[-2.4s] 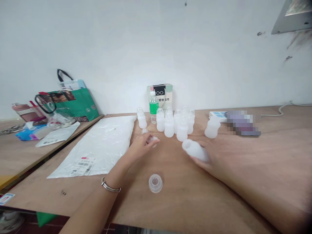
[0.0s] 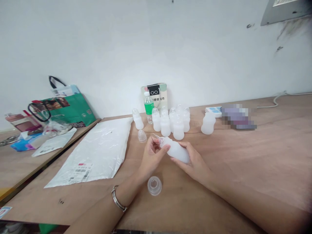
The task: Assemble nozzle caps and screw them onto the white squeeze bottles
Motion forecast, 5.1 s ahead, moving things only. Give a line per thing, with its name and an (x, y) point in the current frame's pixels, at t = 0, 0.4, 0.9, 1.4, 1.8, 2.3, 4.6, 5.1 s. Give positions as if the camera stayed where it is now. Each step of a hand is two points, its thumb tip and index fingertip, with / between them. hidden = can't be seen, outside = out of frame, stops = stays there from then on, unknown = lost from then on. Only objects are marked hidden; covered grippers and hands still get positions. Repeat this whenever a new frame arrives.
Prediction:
white squeeze bottle: (177, 152) (179, 153) (180, 155) (183, 154) (186, 163) (179, 165) (191, 131) (193, 122)
translucent nozzle cap: (163, 142) (165, 141) (165, 141) (171, 138) (165, 147) (165, 144) (193, 119) (194, 116)
left hand: (169, 144)/(161, 144) (167, 143)/(164, 140) (169, 148)/(167, 132) (162, 140)/(161, 132) (171, 148)/(170, 146) (167, 143)/(167, 144) (163, 148)/(170, 144) (143, 134)/(149, 130)
right hand: (174, 158)/(176, 146) (174, 159)/(176, 146) (175, 159)/(174, 146) (177, 158)/(175, 146) (179, 157)/(174, 162) (174, 163)/(172, 163) (188, 135)/(192, 129) (199, 128)/(205, 123)

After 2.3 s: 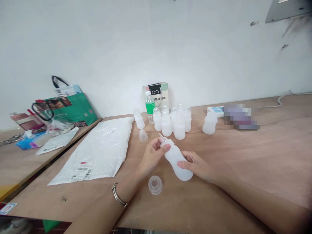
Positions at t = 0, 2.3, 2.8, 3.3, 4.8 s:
white squeeze bottle: (180, 164) (193, 131) (194, 122) stops
white squeeze bottle: (210, 124) (210, 124) (210, 124) hidden (189, 138)
translucent nozzle cap: (166, 144) (195, 118) (195, 115) stops
clear dome cover: (143, 135) (143, 135) (143, 135) (146, 138) (158, 155)
left hand: (168, 142)/(168, 144) (164, 147)/(171, 143) (144, 134)/(150, 129) (148, 140)/(147, 132) (156, 192)/(158, 181)
right hand: (176, 163)/(173, 163) (189, 135)/(194, 129) (200, 128)/(207, 123) unknown

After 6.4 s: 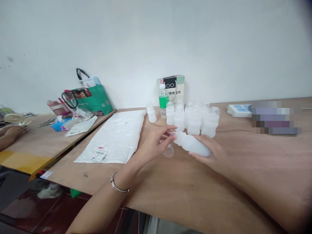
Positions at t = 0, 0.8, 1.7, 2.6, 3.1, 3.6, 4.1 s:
white squeeze bottle: (196, 146) (197, 145) (195, 148) (193, 154) (193, 154) (196, 146) (191, 153)
translucent nozzle cap: (179, 138) (180, 137) (178, 140) (176, 142) (177, 137) (182, 131) (176, 143)
clear dome cover: (169, 151) (169, 151) (169, 151) (169, 151) (169, 151) (163, 127) (173, 141)
left hand: (176, 137)/(178, 131) (184, 148)/(181, 124) (184, 148)/(179, 130) (184, 144)/(180, 144) (164, 126)/(172, 135) (161, 125)/(163, 128) (171, 134)/(172, 142)
right hand: (191, 153)/(190, 137) (193, 152)/(191, 137) (192, 154)/(187, 141) (189, 159)/(185, 149) (191, 154)/(185, 148) (192, 148)/(190, 139) (186, 159)/(182, 146)

